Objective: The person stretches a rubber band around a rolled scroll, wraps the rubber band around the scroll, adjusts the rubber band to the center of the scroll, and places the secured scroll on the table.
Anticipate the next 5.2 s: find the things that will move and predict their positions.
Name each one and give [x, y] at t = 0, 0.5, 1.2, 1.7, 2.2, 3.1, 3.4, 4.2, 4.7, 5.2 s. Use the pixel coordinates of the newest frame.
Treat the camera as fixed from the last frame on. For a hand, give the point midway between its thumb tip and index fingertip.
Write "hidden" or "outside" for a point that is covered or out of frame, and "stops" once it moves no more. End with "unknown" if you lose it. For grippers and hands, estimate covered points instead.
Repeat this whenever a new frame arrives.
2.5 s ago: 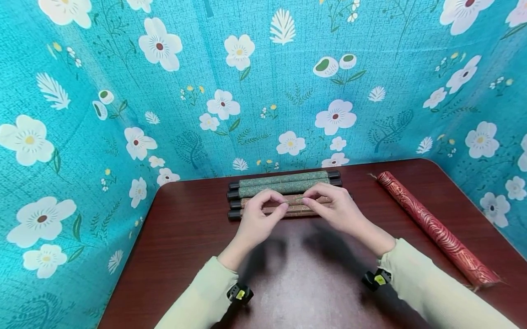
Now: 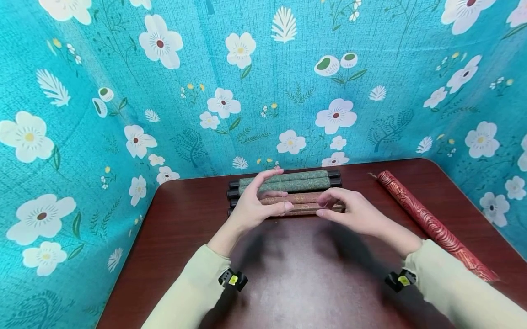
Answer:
red and gold patterned scroll: [432, 225] [432, 225] [432, 225] [432, 225] [427, 224] [422, 212] [408, 194] [360, 193] [341, 200] [339, 200]
thin rubber band: [282, 192] [277, 194] [273, 197] [273, 200] [274, 201] [275, 204] [275, 205] [277, 203] [281, 204] [284, 205]
left hand: [291, 186] [286, 191] [284, 195] [285, 197] [285, 199] [286, 202] [286, 202] [288, 201] [292, 201] [292, 205]
right hand: [323, 208] [376, 200] [414, 200] [420, 204] [419, 207] [417, 205] [402, 193] [351, 196] [334, 203] [332, 205]

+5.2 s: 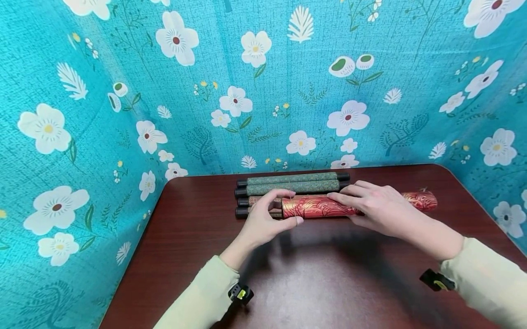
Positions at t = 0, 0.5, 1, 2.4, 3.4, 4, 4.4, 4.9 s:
red and gold patterned scroll: [358, 204] [359, 204] [361, 202] [354, 200] [346, 181] [344, 176] [346, 176] [348, 177]
left hand: [303, 207] [300, 206] [296, 201] [306, 197] [315, 203] [324, 215] [318, 207] [313, 198]
right hand: [344, 208] [343, 207] [342, 204] [334, 200] [329, 180] [327, 174] stops

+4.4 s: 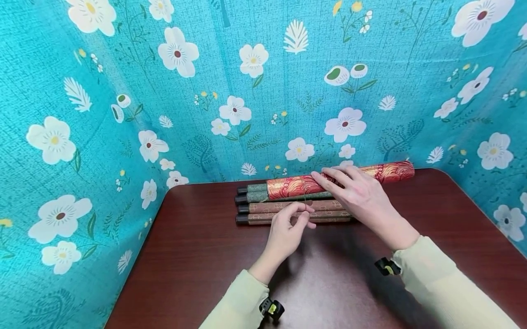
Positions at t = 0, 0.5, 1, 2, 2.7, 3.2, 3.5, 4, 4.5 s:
red and gold patterned scroll: [342, 181] [344, 182] [347, 182] [329, 194] [330, 200] [336, 203] [337, 203] [341, 202] [341, 201]
left hand: [316, 212] [311, 203] [305, 200] [290, 186] [288, 197] [290, 205] [291, 209] [284, 202] [288, 202]
right hand: [325, 179] [325, 178] [329, 179] [323, 195] [320, 203] [322, 205] [322, 206] [324, 204] [324, 202]

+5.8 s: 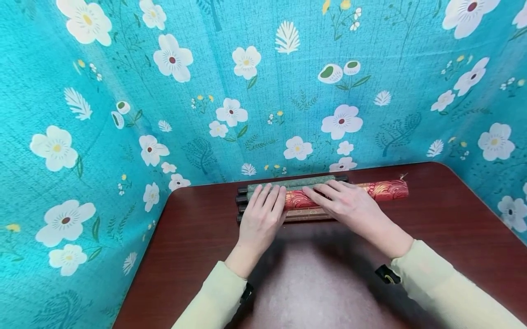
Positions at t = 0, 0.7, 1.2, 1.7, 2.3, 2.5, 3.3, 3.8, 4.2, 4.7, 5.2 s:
red and gold patterned scroll: [333, 195] [328, 193] [318, 186] [320, 184] [321, 180] [323, 177] [319, 179] [315, 180] [316, 179] [311, 179] [309, 180]
left hand: [290, 198] [292, 189] [284, 185] [287, 189] [287, 186] [284, 185] [285, 183] [281, 183] [279, 182] [284, 181] [284, 182]
right hand: [319, 197] [317, 192] [339, 187] [346, 181] [344, 177] [345, 175] [341, 175] [336, 179] [337, 177] [332, 178] [330, 179]

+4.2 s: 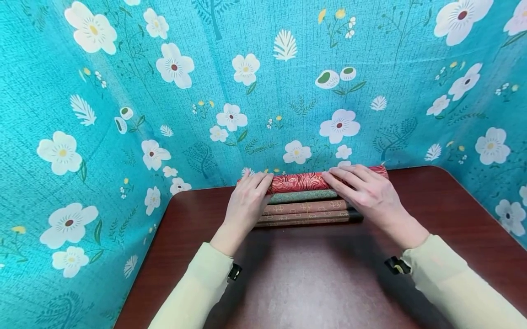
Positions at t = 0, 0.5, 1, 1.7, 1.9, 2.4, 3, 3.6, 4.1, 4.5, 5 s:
left hand: [278, 184] [282, 184] [282, 184] [280, 186] [283, 184] [280, 189] [283, 186] [277, 183] [280, 188] [289, 191] [281, 190]

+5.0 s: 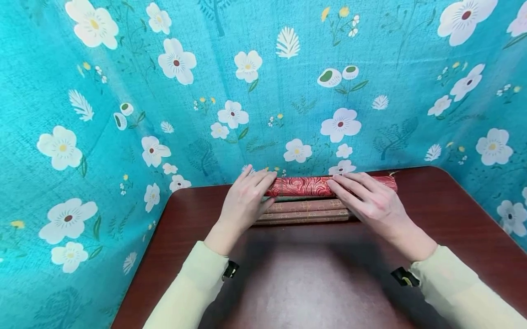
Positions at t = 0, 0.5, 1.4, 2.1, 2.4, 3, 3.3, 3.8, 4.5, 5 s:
red and gold patterned scroll: [318, 186] [317, 189] [310, 188] [307, 190] [311, 188] [309, 190] [304, 189] [313, 187] [305, 189] [307, 189]
left hand: [283, 189] [289, 191] [282, 188] [297, 192] [288, 188] [291, 192] [299, 191] [290, 182] [303, 188] [298, 188]
right hand: [338, 187] [338, 188] [330, 187] [326, 189] [329, 187] [330, 188] [325, 188] [334, 187] [325, 188] [327, 190]

